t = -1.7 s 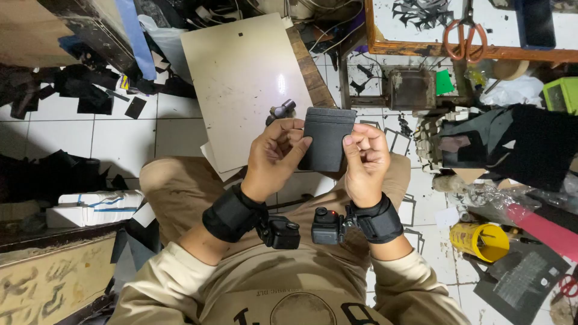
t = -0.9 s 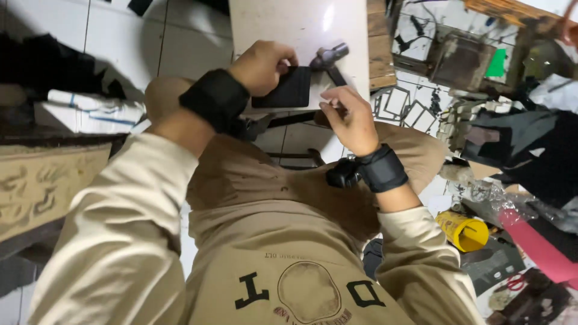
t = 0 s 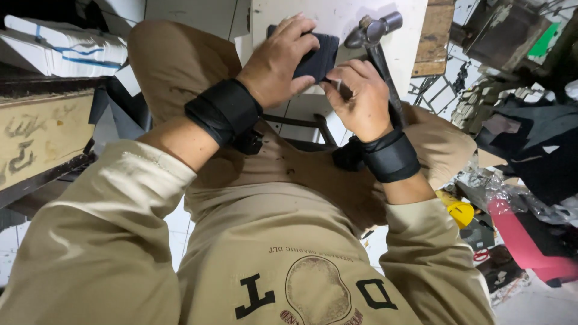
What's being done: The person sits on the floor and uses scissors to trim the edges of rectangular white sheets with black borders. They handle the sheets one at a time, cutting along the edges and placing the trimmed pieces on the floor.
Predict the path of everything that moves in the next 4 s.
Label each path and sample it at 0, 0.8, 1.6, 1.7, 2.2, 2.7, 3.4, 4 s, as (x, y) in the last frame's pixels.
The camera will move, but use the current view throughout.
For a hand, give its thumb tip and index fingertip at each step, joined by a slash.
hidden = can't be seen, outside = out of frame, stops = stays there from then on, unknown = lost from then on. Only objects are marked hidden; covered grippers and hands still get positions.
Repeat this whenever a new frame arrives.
black leather card holder: (309, 56) (306, 53) (297, 56) (292, 54) (348, 86) (368, 139) (362, 152) (385, 145)
left hand: (310, 81)/(313, 48) (312, 77)/(313, 42) (297, 70)/(300, 49) (297, 78)/(297, 55) (345, 74)/(357, 60) (390, 107)/(393, 100) (381, 122)/(382, 119) (400, 128)/(406, 117)
right hand: (326, 85)/(331, 76) (325, 83)/(333, 76) (326, 86)/(325, 70) (325, 87)/(325, 70) (368, 80)/(373, 77) (409, 115)/(421, 106) (405, 139)/(408, 123) (418, 131)/(414, 124)

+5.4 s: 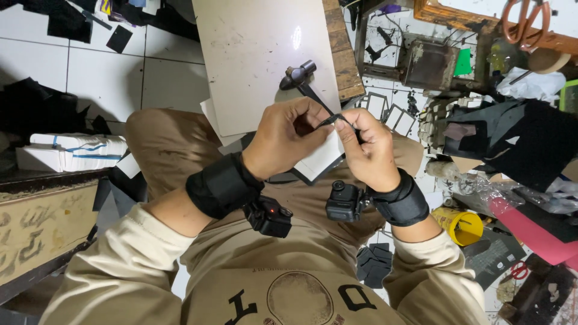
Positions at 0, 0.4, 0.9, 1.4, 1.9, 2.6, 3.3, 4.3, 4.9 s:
black leather card holder: (320, 151) (322, 139) (325, 137) (318, 114) (321, 107) (320, 123) (327, 119) (352, 124) (357, 133)
left hand: (329, 131)/(321, 124) (324, 133)/(321, 128) (324, 138)/(325, 130) (317, 137)/(325, 123) (329, 133)/(335, 104) (319, 117)/(321, 104) (315, 115)/(312, 90) (334, 122)/(333, 98) (339, 129)/(341, 109)
right hand: (338, 122)/(336, 123) (339, 128)/(337, 119) (338, 131)/(340, 127) (338, 134)/(347, 119) (347, 119)/(347, 104) (349, 120)/(349, 111) (351, 119)/(364, 106) (376, 128)/(389, 118) (391, 134)/(396, 128)

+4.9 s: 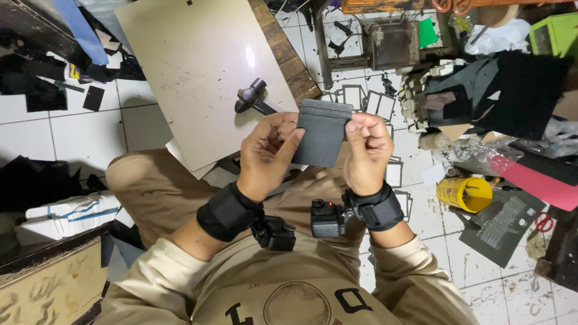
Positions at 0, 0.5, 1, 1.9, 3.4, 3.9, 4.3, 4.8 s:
black leather card holder: (321, 134) (325, 133) (327, 134) (316, 137) (437, 263) (437, 263) (437, 263) hidden
left hand: (298, 136)/(294, 117) (303, 136)/(298, 119) (308, 134)/(304, 118) (293, 124)/(296, 122) (296, 165)/(299, 161) (256, 146)/(257, 146) (252, 126)/(244, 113) (227, 134)/(228, 85)
right hand: (352, 127)/(355, 120) (357, 120)/(353, 116) (351, 123)/(349, 116) (339, 129)/(339, 119) (470, 274)/(481, 278) (491, 205)/(491, 201) (422, 78)/(427, 68) outside

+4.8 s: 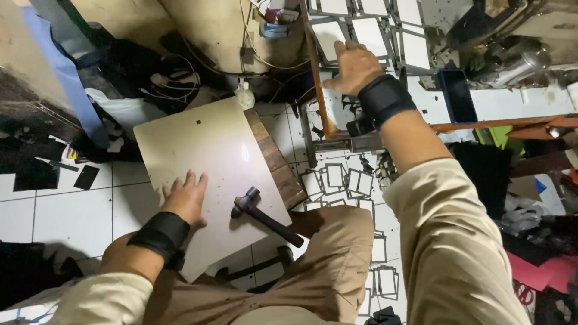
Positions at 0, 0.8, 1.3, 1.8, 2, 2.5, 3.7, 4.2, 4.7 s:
stack of black-bordered white sheets: (331, 41) (341, 13) outside (363, 17) (369, 12) (398, 19) (474, 13) (490, 60) (230, 193)
left hand: (203, 226)/(204, 174) (203, 225)/(205, 174) (200, 224)/(202, 174) (200, 225)/(203, 174) (200, 225)/(201, 175) (199, 223)/(202, 174) (372, 88)/(365, 86) (415, 122)/(399, 76) (216, 185)/(214, 178)
right hand: (328, 86)/(343, 51) (355, 29)/outside (392, 21)/(394, 16) (360, 54)/(368, 50) (366, 46)/(375, 39) (403, 24)/(406, 10) (473, 20)/outside (446, 106)/(456, 84) (348, 150)/(351, 137)

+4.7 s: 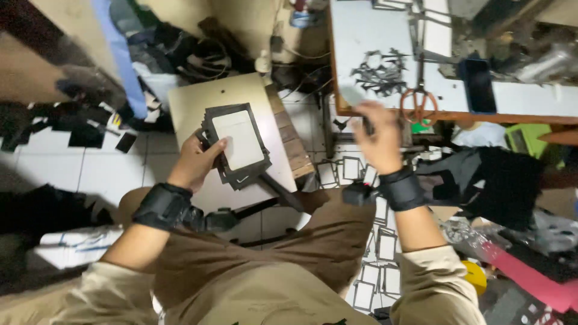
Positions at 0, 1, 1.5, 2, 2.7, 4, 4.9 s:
stack of black-bordered white sheets: (236, 146) (192, 161) (202, 161) (165, 149) stops
single black-bordered white sheet: (238, 139) (207, 157) (207, 158) (224, 152) (240, 157) (221, 161) (223, 169)
large scissors with orange-brown handles: (420, 88) (431, 84) (435, 103) (317, 156) (277, 165) (288, 180) (287, 185)
left hand: (226, 141)/(226, 137) (216, 156)/(180, 142) (216, 158)/(177, 145) (219, 146)/(218, 144) (233, 152)/(234, 146) (226, 153)/(218, 151) (228, 162)/(221, 157)
right hand: (354, 123)/(357, 109) (425, 105)/(432, 98) (418, 112)/(424, 106) (310, 163)/(305, 160) (266, 169)/(262, 150) (282, 190)/(278, 187) (283, 195)/(275, 190)

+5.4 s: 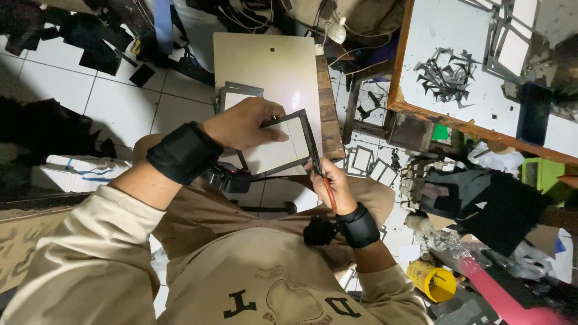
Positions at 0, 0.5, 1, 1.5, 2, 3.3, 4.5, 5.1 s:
single black-bordered white sheet: (276, 144) (274, 150) (272, 151) (272, 150) (271, 150) (265, 151) (275, 122) (275, 123)
large scissors with orange-brown handles: (320, 169) (318, 160) (326, 164) (325, 170) (326, 170) (329, 165) (310, 133) (310, 136)
left hand: (286, 141)/(278, 132) (283, 147)/(281, 136) (280, 152)/(273, 142) (278, 147)/(275, 140) (280, 150)/(275, 142) (275, 149)/(275, 133) (261, 127)/(259, 121) (260, 127)/(259, 119)
right hand: (316, 176)/(308, 170) (317, 170)/(306, 159) (320, 173)/(317, 170) (326, 184)/(314, 177) (321, 181)/(318, 176) (324, 178)/(324, 172) (303, 144)/(307, 119) (301, 146)/(299, 122)

